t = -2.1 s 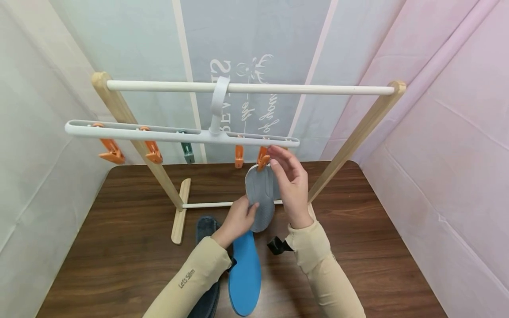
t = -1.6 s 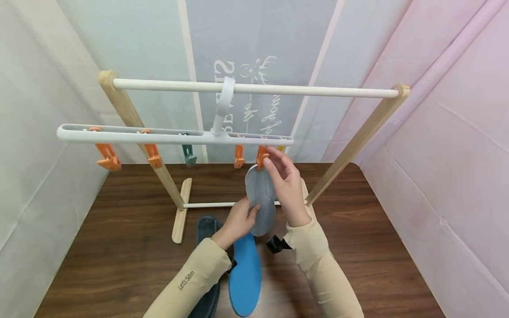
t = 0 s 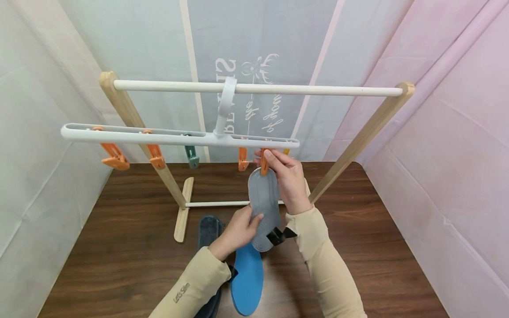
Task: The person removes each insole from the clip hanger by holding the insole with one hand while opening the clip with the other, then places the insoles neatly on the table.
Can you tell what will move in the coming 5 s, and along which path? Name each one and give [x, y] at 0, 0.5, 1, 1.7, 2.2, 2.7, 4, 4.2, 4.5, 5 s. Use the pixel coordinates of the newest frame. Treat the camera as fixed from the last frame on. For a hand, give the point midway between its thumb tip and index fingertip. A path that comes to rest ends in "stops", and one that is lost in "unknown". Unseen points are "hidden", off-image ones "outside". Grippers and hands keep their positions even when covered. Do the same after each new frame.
light gray insole: [264, 208] [265, 218] [271, 235] [293, 263] [296, 270] [293, 268] stops
orange clip: [264, 163] [264, 161] [263, 158] [273, 153] [279, 153] [286, 152] stops
left hand: [265, 215] [266, 223] [274, 237] [291, 259] [297, 264] [292, 264] [281, 247] [280, 236] [275, 212] [268, 185]
right hand: [265, 152] [266, 148] [264, 150] [270, 149] [271, 152] [268, 162] [293, 167] [295, 167] [298, 166] [301, 166]

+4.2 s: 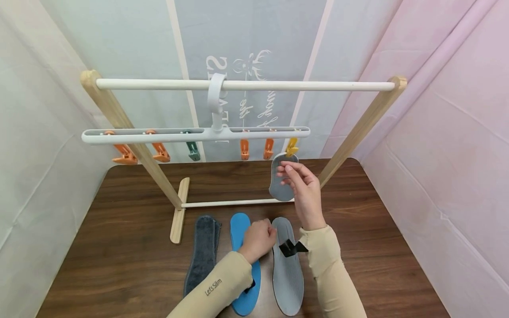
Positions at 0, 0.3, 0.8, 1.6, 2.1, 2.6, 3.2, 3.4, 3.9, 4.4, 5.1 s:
light gray insole: [282, 178] [282, 178] [282, 178] [282, 178] [283, 176] [284, 178] [286, 186] [288, 192] [288, 200] [287, 204] [287, 209]
yellow clip: [292, 148] [292, 148] [292, 148] [292, 148] [292, 148] [292, 148] [292, 148] [292, 148] [290, 160] stops
left hand: [276, 235] [271, 211] [264, 184] [274, 167] [286, 173] [285, 176] [287, 186] [288, 192] [287, 199] [288, 201] [289, 205]
right hand: [288, 165] [291, 164] [294, 164] [296, 165] [298, 165] [301, 163] [308, 157] [307, 155] [299, 154] [292, 158] [295, 154]

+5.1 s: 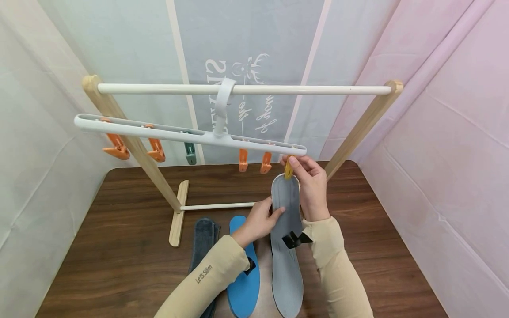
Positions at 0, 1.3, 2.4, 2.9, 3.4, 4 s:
light gray insole: [286, 212] [289, 252] [294, 271] [293, 271] [288, 270] [287, 270]
yellow clip: [289, 168] [288, 160] [299, 143] stops
left hand: [288, 207] [288, 239] [293, 259] [291, 261] [286, 259] [279, 252]
right hand: [294, 157] [296, 154] [294, 161] [296, 165] [295, 167] [295, 171]

